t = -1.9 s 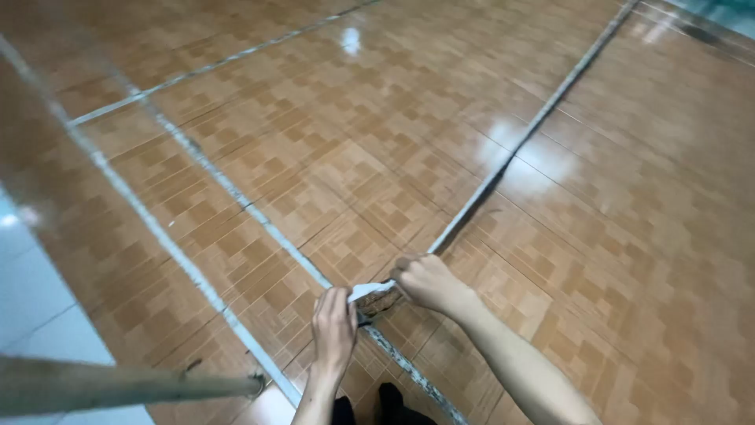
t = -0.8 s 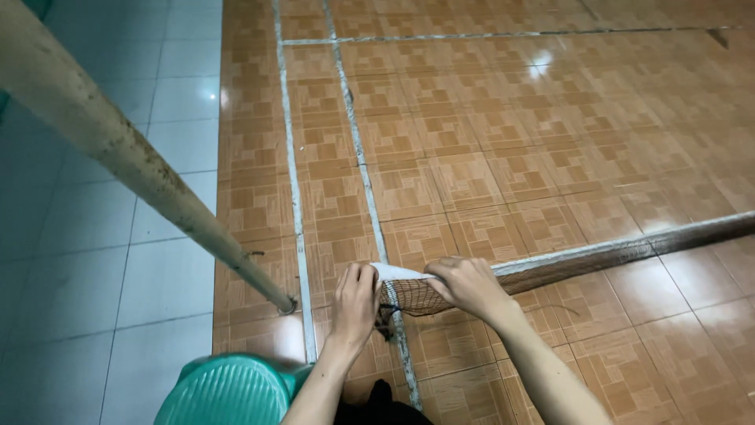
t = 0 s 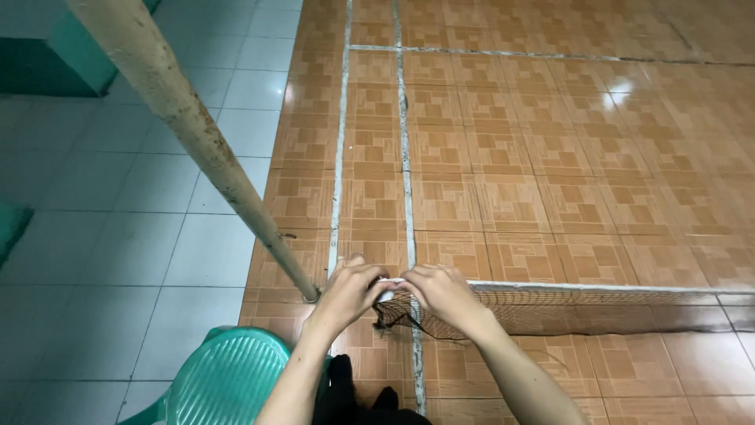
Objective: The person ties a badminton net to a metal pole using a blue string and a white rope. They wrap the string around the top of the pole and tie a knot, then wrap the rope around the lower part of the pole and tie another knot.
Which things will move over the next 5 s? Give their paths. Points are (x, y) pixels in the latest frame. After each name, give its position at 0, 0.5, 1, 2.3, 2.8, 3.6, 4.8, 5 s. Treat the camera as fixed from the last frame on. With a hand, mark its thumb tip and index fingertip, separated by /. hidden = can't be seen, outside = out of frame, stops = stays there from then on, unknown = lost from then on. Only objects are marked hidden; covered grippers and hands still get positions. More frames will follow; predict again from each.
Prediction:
badminton net with white top band: (560, 307) (552, 304) (538, 290) (505, 279) (528, 280) (553, 283) (562, 287) (560, 283)
thin off-white rope: hidden hidden (338, 313) (325, 255) (339, 252) (356, 246) (363, 243) (363, 246)
left hand: (389, 285)/(386, 281) (379, 287)/(384, 281) (349, 266)/(341, 271) (307, 257)/(310, 253) (330, 253)/(332, 255) (344, 248)/(344, 247) (347, 244)/(349, 244) (357, 246)/(353, 248)
right hand: (405, 282)/(405, 282) (402, 287)/(399, 278) (406, 272)/(400, 264) (347, 258)/(346, 259) (348, 255)/(346, 255) (368, 248)/(365, 249) (376, 249)/(373, 246) (370, 248)/(367, 246)

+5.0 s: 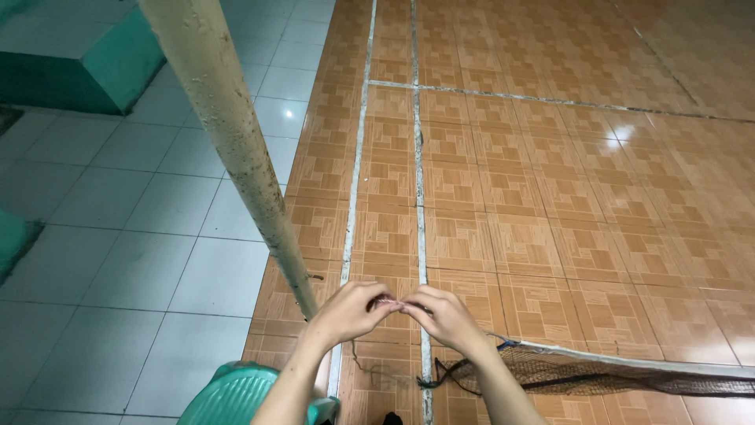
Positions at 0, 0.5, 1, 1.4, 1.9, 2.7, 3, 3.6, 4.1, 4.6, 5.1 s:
badminton net with white top band: (613, 371) (613, 370) (615, 372) (604, 377) (601, 379) (598, 380) (597, 377) (596, 375) (590, 375) stops
thin off-white rope: (399, 305) (402, 299) (402, 290) (398, 300) (400, 298) (398, 299) (394, 291) (396, 290) (399, 295) (399, 283) (397, 287)
left hand: (395, 306)/(389, 306) (387, 296)/(386, 299) (378, 291)/(376, 284) (401, 303)/(395, 302) (387, 297)/(388, 296) (393, 303)/(396, 298) (368, 293)/(371, 287) (373, 292)/(376, 287) (392, 299)/(395, 297) (375, 286)/(378, 281) (367, 293)/(372, 285)
right hand: (405, 307)/(402, 303) (416, 307)/(413, 300) (432, 299)/(428, 297) (406, 302)/(401, 301) (410, 303)/(408, 299) (400, 307)/(397, 301) (424, 295)/(419, 294) (421, 294)/(416, 295) (405, 298)/(403, 296) (427, 287)/(423, 285) (426, 289)/(421, 290)

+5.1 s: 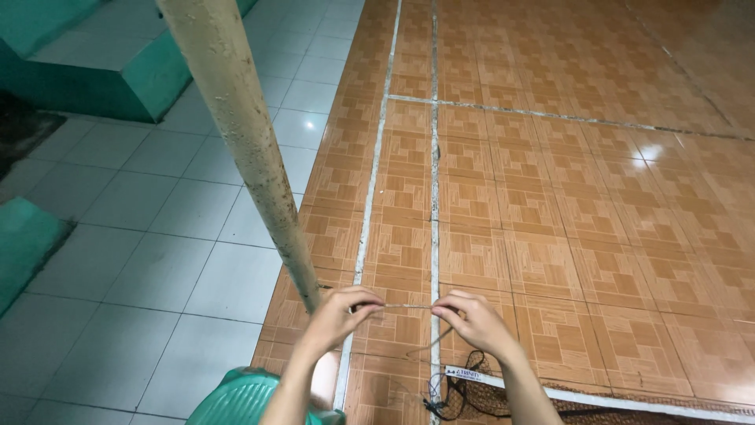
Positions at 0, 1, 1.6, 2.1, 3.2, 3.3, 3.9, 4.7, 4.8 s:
badminton net with white top band: (608, 407) (608, 409) (606, 409) (606, 405) (587, 399) (584, 414) outside hidden hidden
thin off-white rope: (408, 306) (414, 309) (413, 305) (413, 304) (395, 316) (391, 317) (391, 342) (362, 301) (355, 288)
left hand: (378, 311)/(383, 302) (406, 312)/(411, 307) (385, 303)/(391, 299) (387, 307)/(389, 300) (372, 318)/(381, 315) (360, 318)/(366, 316) (388, 321)/(395, 316) (368, 270)/(372, 255) (357, 260)/(361, 245)
right hand: (438, 308)/(433, 309) (418, 312)/(413, 310) (439, 311)/(434, 306) (440, 310)/(436, 310) (411, 321)/(407, 320) (420, 326)/(415, 324) (400, 321)/(393, 314) (375, 282)/(372, 272) (366, 272)/(364, 263)

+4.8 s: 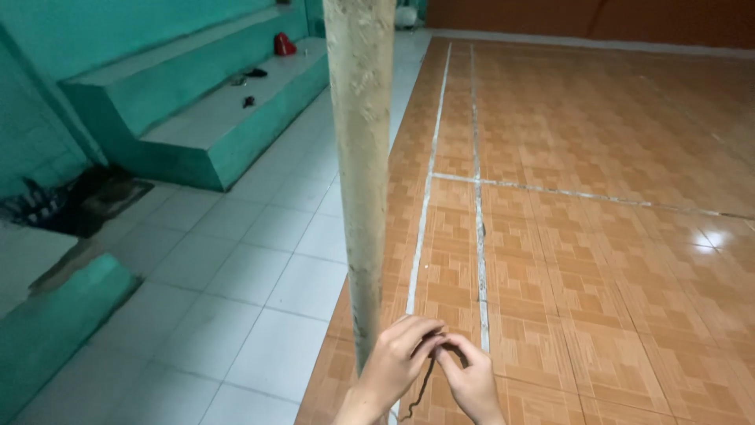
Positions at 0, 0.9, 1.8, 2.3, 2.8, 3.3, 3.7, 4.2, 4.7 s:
thin off-white rope: (429, 372) (404, 161) (336, 26) outside outside outside (302, 3) outside (333, 19)
left hand: (438, 341)/(443, 324) (369, 149)/(366, 126) outside outside outside outside/(258, 14) (221, 61)/(225, 77) outside (255, 17)/(297, 56)
right hand: (437, 353)/(434, 343) (437, 174)/(444, 161) (382, 19)/outside outside outside (342, 28)/(430, 42) (231, 14)/(296, 25) (268, 62)/(260, 7) (288, 171)/(314, 118)

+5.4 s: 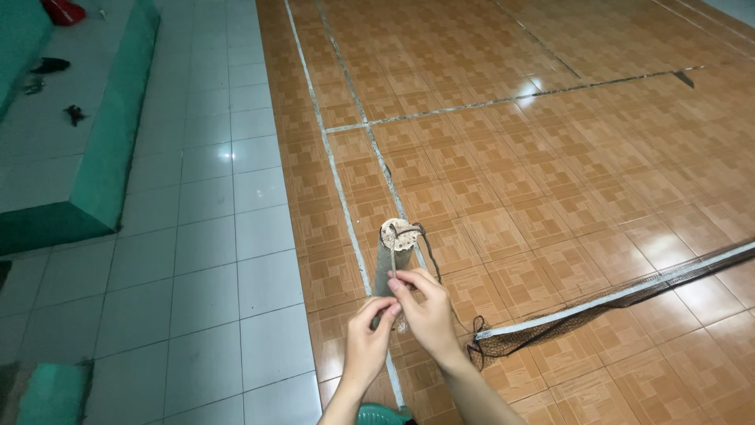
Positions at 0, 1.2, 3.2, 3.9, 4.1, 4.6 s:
badminton net with white top band: (613, 299) (613, 292) (595, 288) (599, 287) stops
left hand: (398, 310)/(403, 304) (392, 310)/(401, 306) (384, 313)/(393, 304) (374, 275)/(385, 266) (387, 275)/(395, 268) (383, 300)/(394, 297)
right hand: (392, 285)/(390, 274) (393, 275)/(390, 264) (400, 293)/(402, 278) (381, 314)/(378, 310) (383, 318)/(380, 314) (396, 285)/(388, 273)

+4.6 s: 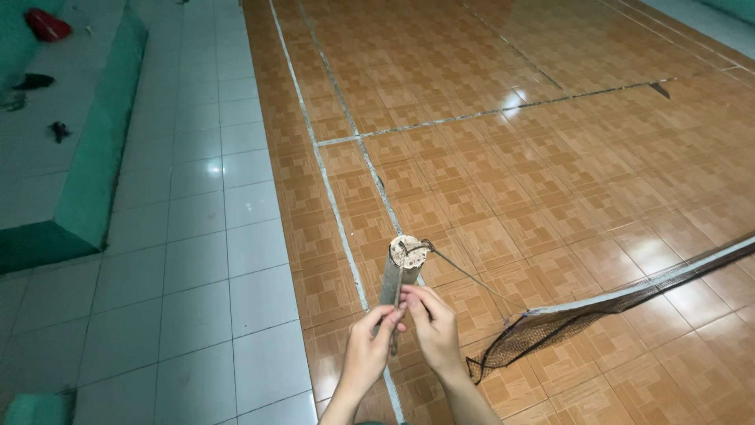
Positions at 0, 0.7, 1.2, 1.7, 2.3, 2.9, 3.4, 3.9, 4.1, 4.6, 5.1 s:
badminton net with white top band: (613, 300) (619, 294) (617, 295) (615, 297) (617, 287) (615, 294) (618, 290) stops
left hand: (396, 315)/(407, 311) (394, 288)/(404, 281) (396, 295)/(406, 291) (397, 320)/(407, 318) (398, 286)/(408, 280) (397, 307)/(405, 302) (375, 304)/(375, 279) (400, 292)/(410, 305) (399, 305)/(410, 314) (401, 321)/(408, 339) (389, 305)/(400, 272)
right hand: (409, 299)/(400, 287) (395, 323)/(390, 316) (410, 313)/(404, 296) (398, 298)/(395, 294) (396, 326)/(391, 321) (406, 295)/(398, 280) (394, 310)/(389, 305) (398, 337)/(392, 329) (412, 324)/(409, 301) (398, 288)/(392, 285) (395, 315)/(387, 315)

